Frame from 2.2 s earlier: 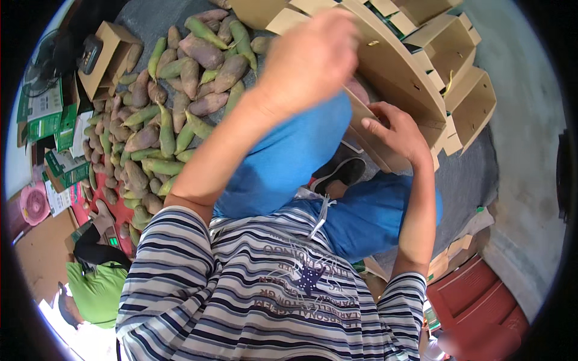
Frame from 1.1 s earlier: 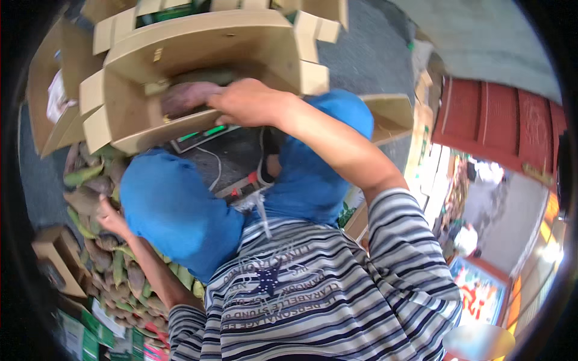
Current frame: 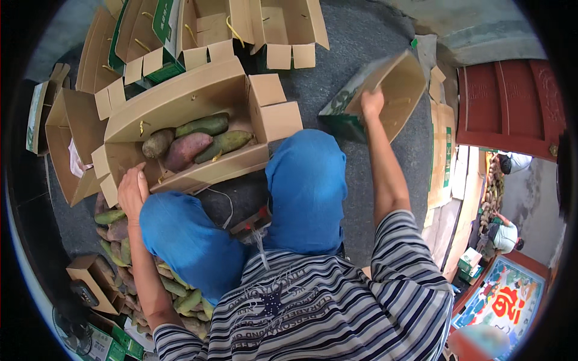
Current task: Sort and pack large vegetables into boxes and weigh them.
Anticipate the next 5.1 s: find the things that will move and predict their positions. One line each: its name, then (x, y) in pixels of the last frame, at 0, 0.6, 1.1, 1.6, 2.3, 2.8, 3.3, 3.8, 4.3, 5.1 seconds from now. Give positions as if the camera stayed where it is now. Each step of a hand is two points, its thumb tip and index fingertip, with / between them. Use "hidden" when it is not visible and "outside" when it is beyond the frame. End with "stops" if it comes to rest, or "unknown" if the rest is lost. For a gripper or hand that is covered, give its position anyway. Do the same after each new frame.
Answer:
green carton with yellow handles: (377, 99) (347, 31) (342, 27) (342, 34) stops
green carton with yellow handles: hidden hidden hidden hidden (397, 227) (387, 206) (385, 101) (385, 52) (349, 70) (349, 70)
long dark green radish: (173, 263) (173, 263) (173, 263) (173, 263) (173, 263) (173, 263) (173, 263) (173, 263) (173, 263) (195, 257)
left hand: (138, 173)/(142, 165) (138, 177)/(141, 168) (144, 173)/(144, 163) (151, 172)/(147, 164) (198, 208)/(190, 186) (200, 203)/(188, 186) (194, 201)/(182, 180) (196, 202)/(187, 179) (100, 237)/(94, 233) (185, 255)/(187, 262)
right hand: (365, 90)/(369, 89) (333, 43)/(338, 30) (318, 26)/(327, 12) (248, 173)/(235, 151) (357, 160)/(384, 142) (379, 213)/(383, 212) (372, 131)/(378, 131) (382, 75)/(388, 72) (374, 49)/(371, 36) (224, 163)/(214, 148)

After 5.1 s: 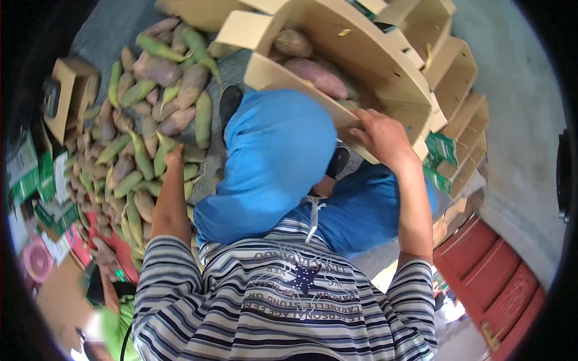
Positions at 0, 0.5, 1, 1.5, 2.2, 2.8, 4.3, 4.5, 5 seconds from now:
large cardboard box with open flaps: (339, 72) (339, 72) (339, 72) (339, 72) (339, 72) (339, 72) (350, 74) (375, 91) (374, 238)
long dark green radish: (185, 152) (173, 47) (356, 79) (356, 79) (356, 79) (356, 79) (356, 79) (356, 79) hidden
large brown-green radish: (191, 86) (191, 86) (191, 86) (196, 81) (195, 88) (345, 54) (351, 71) (351, 71) hidden
left hand: (182, 143)/(175, 149) (197, 56)/(165, 42) (195, 69)/(183, 65) (201, 99)/(183, 93) (189, 94)/(194, 99) (292, 62)/(292, 19) (327, 85)/(331, 81) (348, 100)/(354, 94) (391, 246)/(393, 245)
right hand: (357, 131)/(359, 113) (356, 130)/(361, 119) (361, 128)/(363, 115) (361, 129)/(361, 114) (348, 127)/(352, 117) (349, 126)/(354, 117) (378, 57)/(382, 52) (398, 92)/(402, 87) (365, 255)/(365, 256)

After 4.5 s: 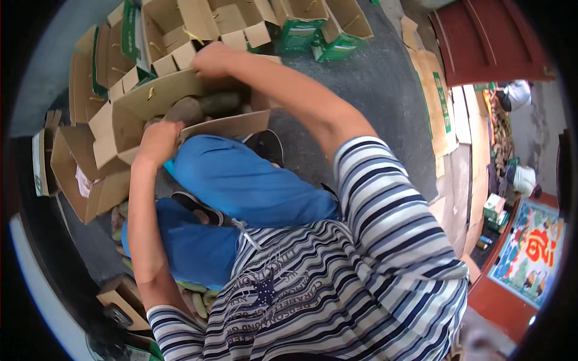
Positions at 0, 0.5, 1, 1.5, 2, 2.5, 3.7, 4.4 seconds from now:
large cardboard box with open flaps: (185, 108) (369, 144) (408, 181) (425, 163) (425, 163) hidden hidden hidden
green carton with yellow handles: (341, 29) (341, 29) (341, 29) (341, 29) (354, 68) (359, 101) (159, 113) (160, 119)
left hand: (178, 141)/(176, 133) (343, 151)/(346, 148) (139, 134)/(137, 121) (173, 163)/(169, 150) (182, 155)/(178, 140) (186, 161)/(179, 151) (208, 141)/(208, 136) (176, 268)/(171, 270)
right hand: (201, 78)/(201, 71) (387, 162)/(390, 161) (413, 199)/(418, 203) (339, 41)/(341, 38) (359, 121)/(367, 125) (353, 111)/(360, 109) (198, 111)/(188, 111) (189, 117)/(187, 112)

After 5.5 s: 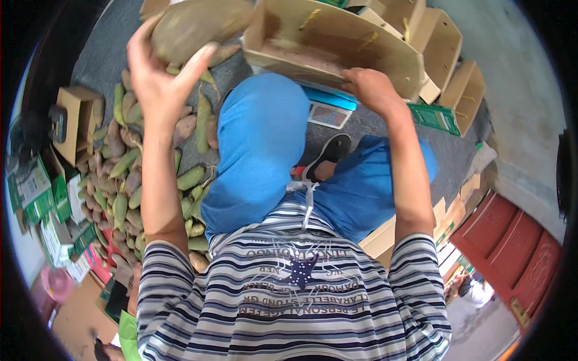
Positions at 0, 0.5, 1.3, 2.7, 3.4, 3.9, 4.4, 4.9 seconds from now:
green carton with yellow handles: (332, 50) (324, 53) (317, 49) (317, 49) (317, 49) (317, 49) (314, 48) (311, 50)
thick brown radish: (201, 29) (286, 56) stops
green and white carton with open flaps: hidden (425, 227) (426, 206) (460, 136) stops
oval brown radish: (213, 132) hidden hidden (214, 128) (178, 121) (318, 59) (318, 64) (318, 64)
left hand: (215, 48)/(169, 17) (291, 48)/(280, 30) (233, 33)/(227, 18) (216, 136)/(205, 116) (192, 125)/(165, 120) (271, 48)/(250, 26) (196, 176)/(185, 173) (163, 173)/(151, 174)
right hand: (348, 85)/(345, 79) (327, 87)/(330, 79) (414, 212)/(414, 218) (365, 94)/(356, 62) (344, 98)/(340, 93) (343, 96)/(337, 87) (349, 94)/(343, 85) (350, 93)/(348, 83)

